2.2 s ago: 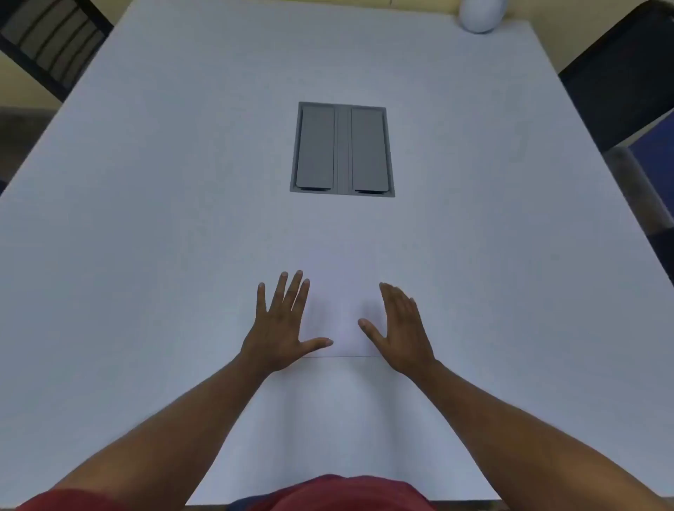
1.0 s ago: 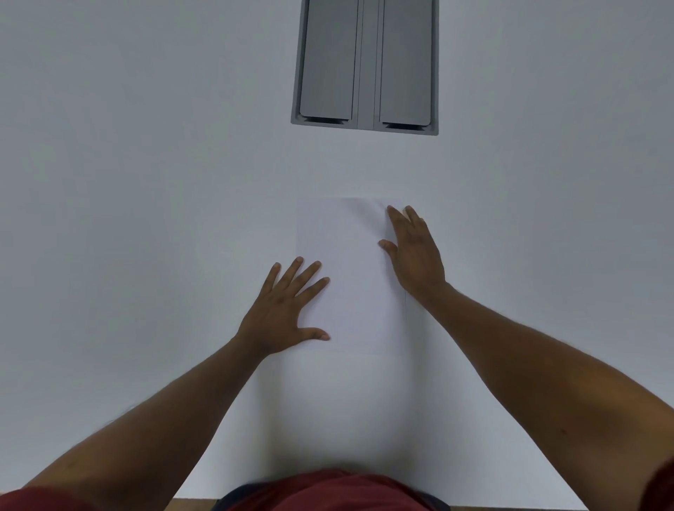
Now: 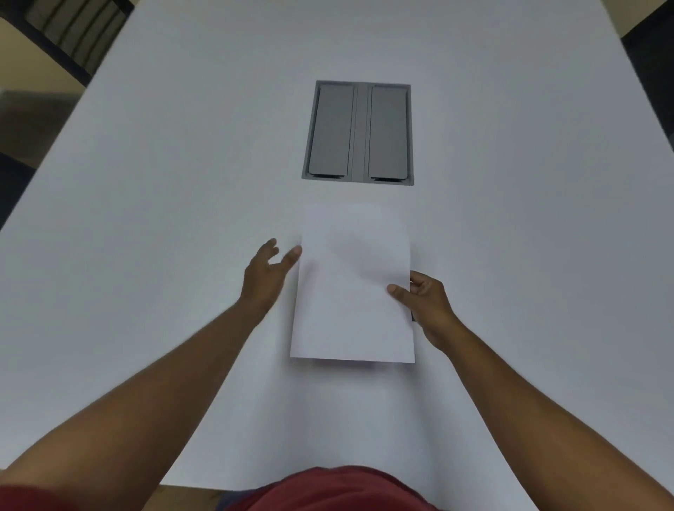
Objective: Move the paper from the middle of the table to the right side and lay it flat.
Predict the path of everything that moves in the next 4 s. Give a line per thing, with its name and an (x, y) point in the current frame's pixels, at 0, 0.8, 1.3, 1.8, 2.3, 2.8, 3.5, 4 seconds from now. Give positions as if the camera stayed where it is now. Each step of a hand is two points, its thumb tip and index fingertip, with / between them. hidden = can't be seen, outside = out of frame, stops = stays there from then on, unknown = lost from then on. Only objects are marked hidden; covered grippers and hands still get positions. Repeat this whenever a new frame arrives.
white paper sheet: (354, 282) (460, 370) outside outside outside outside outside outside
left hand: (299, 249)/(277, 242) (440, 286)/(439, 288) outside outside outside outside outside outside
right hand: (388, 288)/(387, 276) (485, 463)/(491, 448) outside outside outside outside outside outside

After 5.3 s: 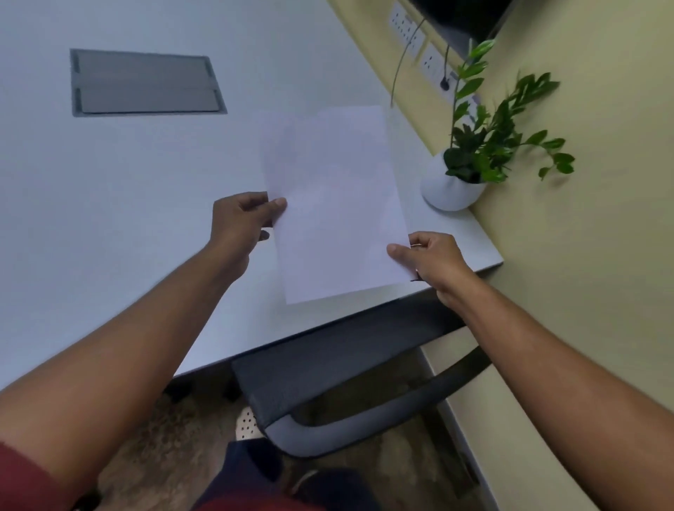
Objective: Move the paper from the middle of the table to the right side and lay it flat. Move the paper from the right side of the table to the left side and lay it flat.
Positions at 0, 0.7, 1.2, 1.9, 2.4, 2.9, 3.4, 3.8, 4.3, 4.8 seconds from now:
white paper sheet: (337, 202) (303, 237) (298, 250) (293, 235) stops
left hand: (282, 200)/(282, 198) (274, 239)/(267, 236) (273, 252)/(258, 235) (292, 279)/(270, 247) (288, 267)/(268, 233) (288, 269)/(266, 237) (287, 269)/(263, 238) (270, 246)/(237, 215) outside unknown
right hand: (389, 248)/(395, 252) (345, 275)/(353, 264) (346, 273)/(353, 259) (344, 273)/(334, 252) (341, 264)/(332, 241) (341, 263)/(331, 242) (340, 263)/(331, 238) (331, 240)/(326, 215) (66, 233)/(34, 151) unknown

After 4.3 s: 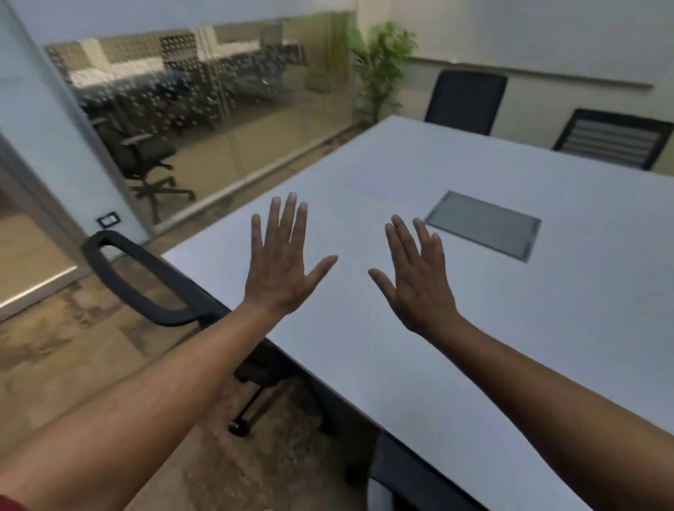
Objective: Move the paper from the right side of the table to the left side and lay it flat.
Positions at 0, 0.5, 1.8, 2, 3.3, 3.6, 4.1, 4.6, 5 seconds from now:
left hand: (331, 252)/(299, 200) (102, 192)/(47, 134) (67, 130)/(57, 97) (79, 117)/(80, 90) (267, 94)/(284, 80) (296, 99)/(315, 88) (342, 130)/(363, 125) (356, 160)/(375, 164) (361, 163)/(384, 172)
right hand: (375, 267)/(393, 228) (139, 196)/(169, 156) (84, 123)/(109, 105) (96, 112)/(121, 97) (266, 99)/(287, 99) (291, 104)/(308, 107) (336, 135)/(351, 139) (356, 164)/(367, 171) (375, 175)/(386, 183)

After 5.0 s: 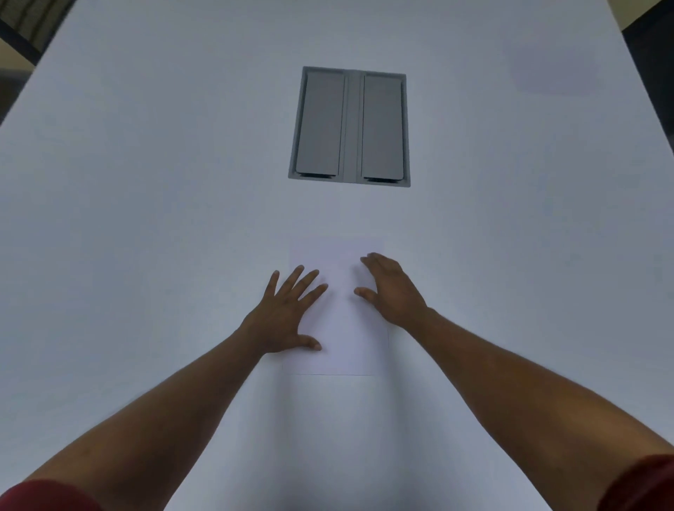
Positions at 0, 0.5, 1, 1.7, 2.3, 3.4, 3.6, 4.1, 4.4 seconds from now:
white paper sheet: (338, 305) (338, 305) (338, 305) (337, 303) (334, 301) (547, 442) outside outside outside
left hand: (324, 346)/(322, 284) (312, 356)/(316, 293) (312, 356)/(316, 294) (312, 356)/(317, 292) (312, 355)/(315, 290) (508, 344)/(506, 354) (594, 409)/(591, 415) outside outside
right hand: (358, 288)/(366, 259) (357, 282)/(369, 254) (357, 282)/(366, 253) (361, 272)/(370, 243) (361, 308)/(363, 305) outside outside outside outside

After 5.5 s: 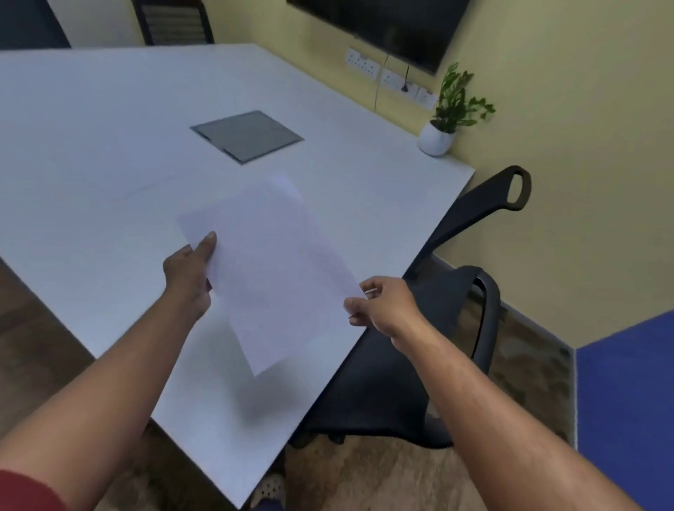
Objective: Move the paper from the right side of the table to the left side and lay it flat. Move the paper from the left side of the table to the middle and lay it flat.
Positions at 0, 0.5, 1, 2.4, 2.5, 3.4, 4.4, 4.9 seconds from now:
white paper sheet: (272, 269) (278, 283) (285, 289) (280, 298) stops
left hand: (218, 235)/(216, 240) (261, 316)/(255, 313) (279, 315)/(264, 310) (301, 334)/(265, 318) (301, 331)/(264, 315) (303, 326)/(263, 315) (298, 306)/(267, 284) (250, 285)/(183, 248)
right hand: (346, 309)/(357, 294) (342, 291)/(347, 282) (353, 295)/(357, 289) (340, 302)/(316, 287) (339, 301)/(314, 286) (337, 300)/(313, 285) (333, 229)/(318, 218) (293, 230)/(269, 192)

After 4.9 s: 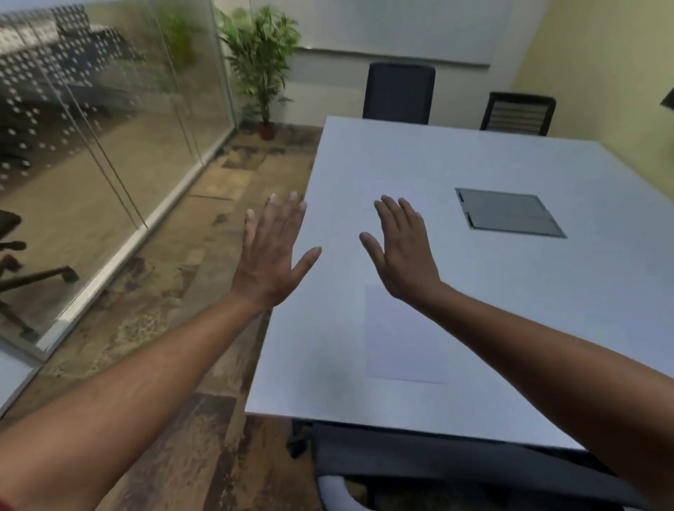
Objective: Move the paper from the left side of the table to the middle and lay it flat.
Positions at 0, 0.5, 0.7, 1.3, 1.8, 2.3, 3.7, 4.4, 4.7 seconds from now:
left hand: (314, 246)/(298, 201) (156, 217)/(140, 170) (151, 208)/(140, 161) (234, 155)/(243, 128) (283, 137)/(294, 117) (335, 132)/(354, 124) (374, 183)/(401, 191) stops
right hand: (367, 233)/(381, 206) (204, 214)/(237, 188) (198, 221)/(233, 195) (254, 159)/(284, 152) (289, 136)/(316, 138) (347, 135)/(371, 145) (413, 205)/(428, 209) (411, 194)/(427, 202) (394, 196)/(397, 201)

